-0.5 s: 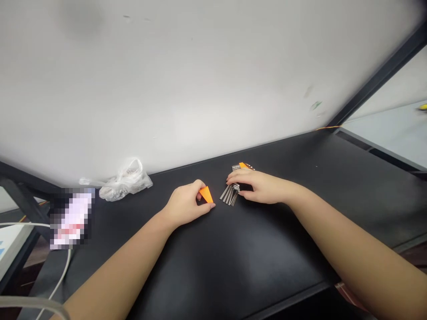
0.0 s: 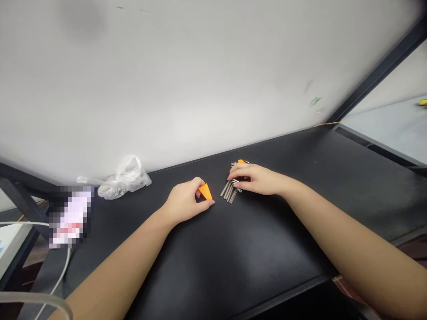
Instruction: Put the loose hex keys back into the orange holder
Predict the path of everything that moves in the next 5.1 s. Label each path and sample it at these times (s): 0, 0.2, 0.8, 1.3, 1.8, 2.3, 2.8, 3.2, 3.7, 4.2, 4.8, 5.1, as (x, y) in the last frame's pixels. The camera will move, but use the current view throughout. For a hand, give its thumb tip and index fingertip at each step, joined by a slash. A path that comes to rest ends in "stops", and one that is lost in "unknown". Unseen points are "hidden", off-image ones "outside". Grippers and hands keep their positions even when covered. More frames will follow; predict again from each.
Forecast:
large silver hex key: hidden hidden hidden hidden hidden hidden (230, 173) (220, 178) (221, 179) (215, 180) stops
medium silver hex key: hidden hidden hidden hidden hidden hidden hidden hidden hidden hidden (239, 182) (227, 174)
left hand: (213, 202)/(205, 190) (213, 203)/(205, 191) (212, 203)/(206, 191) (212, 203)/(206, 192) (213, 203)/(207, 191) (212, 203)/(207, 191) (212, 201)/(208, 188) (212, 198)/(210, 181) (215, 200)/(214, 184) (219, 202)/(218, 184) (216, 201)/(213, 185) (216, 199)/(212, 184)
right hand: (237, 186)/(229, 183) (241, 193)/(230, 187) (240, 192)/(231, 187) (238, 195)/(226, 193) (240, 195)/(227, 192) (241, 183)/(236, 183) (242, 175)/(238, 173) (235, 179)/(230, 180) (238, 180)/(229, 182) (236, 180)/(229, 181) (249, 181)/(250, 179) (239, 176)/(235, 176)

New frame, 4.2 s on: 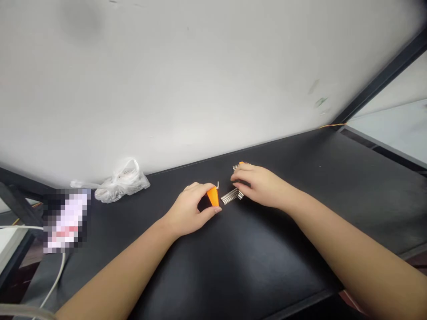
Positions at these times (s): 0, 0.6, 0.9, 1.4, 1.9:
medium silver hex key: hidden (241, 186) (228, 179) (223, 187) (226, 190)
left hand: (220, 209)/(219, 190) (217, 207)/(213, 190) (217, 205)/(212, 189) (217, 207)/(214, 192) (223, 212)/(221, 202)
right hand: (238, 185)/(231, 186) (251, 185)/(252, 184) (241, 182)/(237, 181) (239, 188)/(231, 190) (240, 186)/(232, 189)

